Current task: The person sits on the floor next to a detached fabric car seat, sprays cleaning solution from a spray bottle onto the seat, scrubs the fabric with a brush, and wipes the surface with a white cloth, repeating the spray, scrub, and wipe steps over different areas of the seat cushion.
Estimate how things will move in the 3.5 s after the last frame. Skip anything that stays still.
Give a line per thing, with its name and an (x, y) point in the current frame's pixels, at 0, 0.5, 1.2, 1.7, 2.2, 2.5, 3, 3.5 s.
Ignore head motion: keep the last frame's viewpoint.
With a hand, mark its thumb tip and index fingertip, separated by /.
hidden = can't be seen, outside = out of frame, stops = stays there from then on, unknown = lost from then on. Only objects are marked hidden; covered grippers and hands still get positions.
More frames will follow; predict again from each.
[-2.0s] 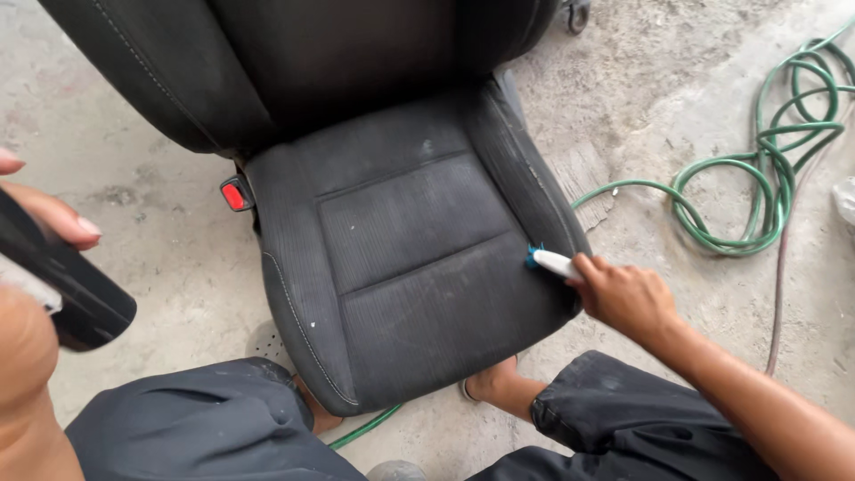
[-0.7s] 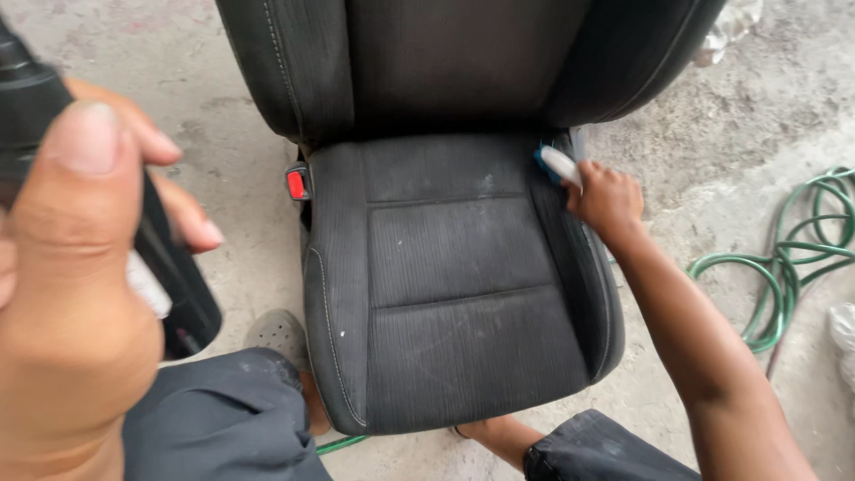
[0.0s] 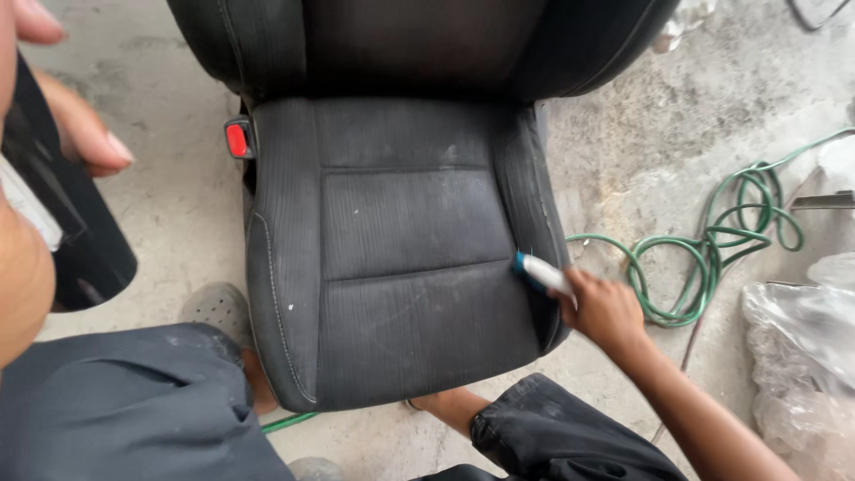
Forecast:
black spray bottle: (56, 200) (339, 74) (124, 55) (53, 164) (246, 156) (349, 245) (459, 364) (404, 345)
white scrub brush with blue bristles: (544, 274) (496, 131) (474, 102) (552, 327) (493, 112) (540, 257) (555, 305) (477, 270)
left hand: (148, 88)/(78, 26) (408, 42)/outside (229, 42)/(165, 28) (232, 131)/(155, 98) (348, 170)/(273, 33) (424, 267)/(402, 236) (501, 410)/(488, 389) (448, 317)/(454, 297)
right hand: (558, 297)/(573, 289) (506, 157)/(517, 145) (489, 126)/(500, 113) (567, 341)/(572, 321) (509, 136)/(521, 122) (572, 269)/(560, 239) (580, 350)/(602, 313) (497, 366)/(515, 325)

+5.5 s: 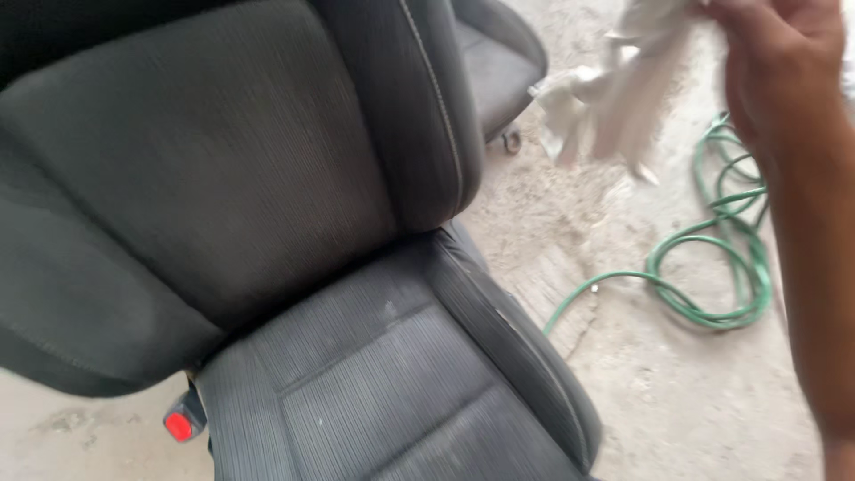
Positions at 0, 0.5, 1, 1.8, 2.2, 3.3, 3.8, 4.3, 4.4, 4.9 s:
white cloth: (625, 87) outside outside (437, 475) (442, 418) outside outside outside outside outside
right hand: (707, 27)/(715, 15) (558, 403)/(542, 393) outside/(812, 442) outside/(411, 460) (411, 395)/(402, 357) outside outside outside outside outside/(454, 468)

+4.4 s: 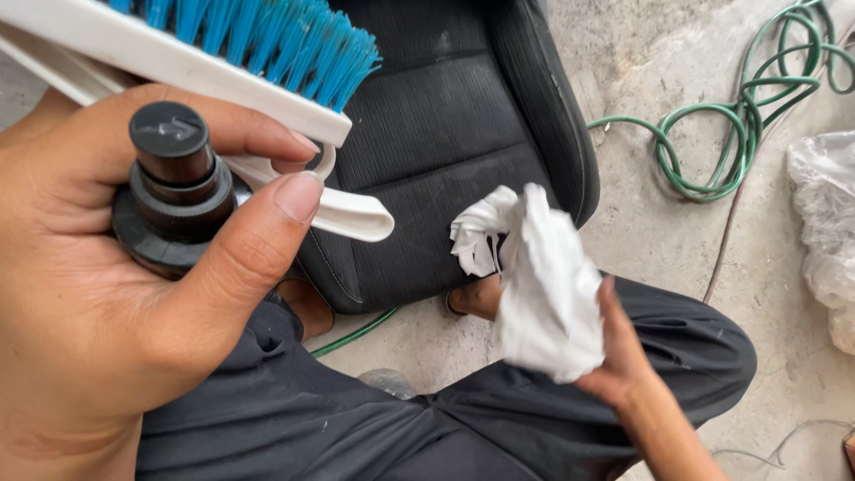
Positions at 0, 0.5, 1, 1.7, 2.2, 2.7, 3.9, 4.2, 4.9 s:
black spray bottle: (174, 211) (174, 202) (106, 203) outside outside (114, 67) outside (46, 158) (5, 145)
white scrub brush with blue bristles: (187, 73) (147, 40) (128, 62) (58, 3) outside outside outside outside outside
white cloth: (537, 281) (468, 239) (469, 190) (421, 150) (476, 146) (446, 155) (515, 122) (470, 135) (477, 151)
left hand: (307, 183)/(287, 150) (289, 183)/(271, 150) (244, 187)/(224, 140) (198, 136)/(178, 78) outside (249, 28)/outside (133, 83)/(112, 44) (181, 107)/(159, 66) (163, 95)/(130, 44)
right hand: (609, 284)/(565, 277) (459, 222)/(466, 209) (426, 145)/(447, 139) (340, 148)/(354, 151) (464, 88)/(470, 88) (345, 137)/(332, 108) (536, 85)/(563, 46) (453, 76)/(484, 62) (490, 111)/(482, 92)

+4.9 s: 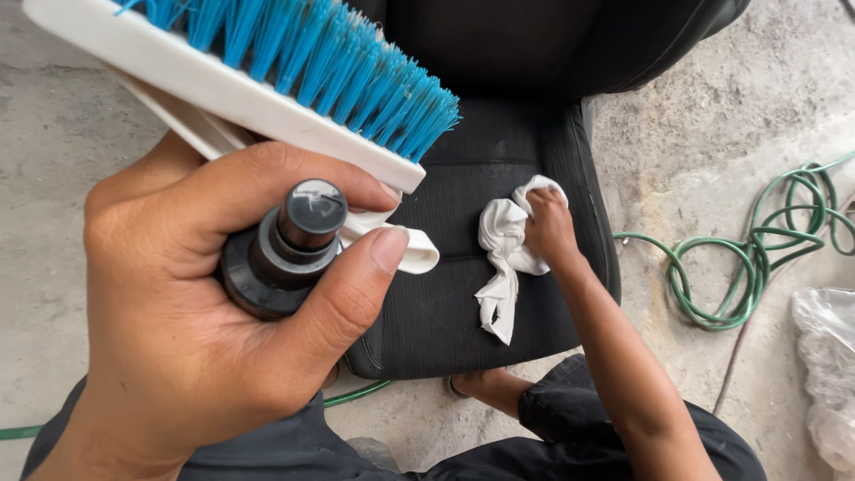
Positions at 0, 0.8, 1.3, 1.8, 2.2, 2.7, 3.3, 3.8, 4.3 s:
black spray bottle: (278, 261) (329, 259) (363, 246) (411, 237) (408, 227) (412, 216) (428, 219) (432, 233) (359, 224)
white scrub brush with blue bristles: (254, 104) (318, 104) (348, 87) (412, 82) (409, 71) (397, 55) (408, 58) (414, 68) (352, 59)
white cloth: (510, 247) (512, 249) (517, 250) (533, 258) (528, 259) (526, 272) (512, 316) (515, 308) (550, 266)
left hand: (384, 241)/(374, 205) (411, 246)/(406, 204) (440, 248)/(436, 197) (476, 256)/(481, 181) (484, 234)/(479, 171) (484, 228)/(477, 179) (487, 236)/(481, 178) (495, 245)/(487, 189) (454, 217)/(440, 162)
right hand: (529, 215)/(525, 198) (532, 197)/(525, 181) (534, 200)/(529, 188) (527, 198)/(528, 190) (527, 202)/(529, 192) (517, 202)/(523, 186) (505, 190)/(510, 175) (513, 192)/(516, 175) (580, 228)/(570, 206)

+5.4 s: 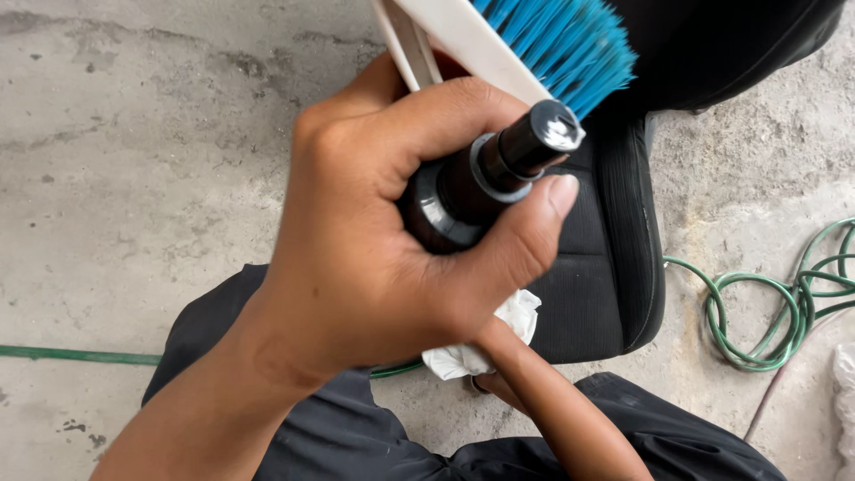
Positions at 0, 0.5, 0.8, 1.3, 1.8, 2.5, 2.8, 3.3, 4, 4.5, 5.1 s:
black spray bottle: (468, 191) (365, 194) (320, 148) (393, 126) (449, 112) (401, 216) (425, 199) (460, 174) (511, 139) (545, 151) (589, 186)
white scrub brush with blue bristles: (501, 47) (379, 51) (340, 26) (475, 79) (470, 32) (438, 125) (278, 167) (280, 189) (542, 59) (580, 68) (634, 115)
white cloth: (484, 341) (497, 280) (467, 266) (446, 256) (477, 329) (606, 323) (618, 278) (607, 188) (620, 231) (635, 307) (703, 339)
left hand: (551, 206)/(533, 170) (459, 193)/(454, 144) (399, 143)/(389, 120) (462, 140)/(458, 127) (504, 119)/(496, 102) (449, 228)/(454, 196) (288, 201)/(301, 180) (301, 213)/(312, 194) (559, 152)/(553, 131) (598, 167)/(590, 149) (631, 205)/(632, 182)
right hand: (422, 293)/(410, 267) (388, 176)/(387, 148) (383, 133)/(386, 109) (400, 211)/(415, 181) (456, 357)/(457, 323) (584, 277)/(617, 265) (582, 232)/(623, 215) (552, 154)/(592, 124) (580, 210)/(583, 189) (603, 299)/(602, 278) (821, 365)/(773, 325)

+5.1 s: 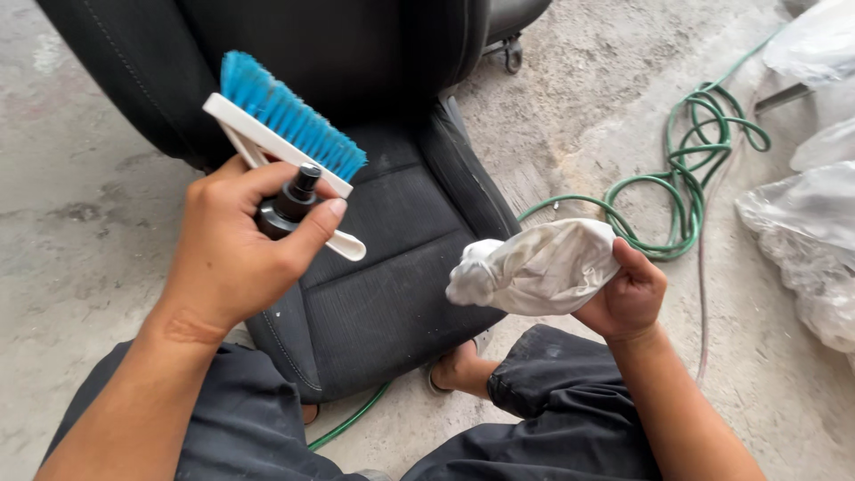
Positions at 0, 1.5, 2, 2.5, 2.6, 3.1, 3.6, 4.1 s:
black spray bottle: (287, 207) (157, 275) (164, 278) (169, 276) (169, 280) (163, 278) (193, 273) (150, 279)
white scrub brush with blue bristles: (283, 140) (145, 194) (163, 201) (145, 186) (144, 186) (141, 185) (180, 184) (127, 195)
white cloth: (537, 267) (440, 266) (414, 274) (414, 279) (417, 277) (413, 268) (374, 221) (386, 289)
left hand: (333, 205)/(329, 186) (226, 259)/(209, 240) (232, 264)/(214, 250) (240, 260)/(223, 241) (240, 263)/(224, 243) (230, 259)/(218, 239) (254, 260)/(243, 233) (212, 264)/(200, 241)
right hand: (623, 243)/(574, 230) (483, 248)/(470, 231) (469, 283)/(458, 252) (425, 274)/(437, 262) (417, 255)/(423, 249) (405, 268)/(437, 224) (387, 204)/(385, 188) (415, 292)/(408, 288)

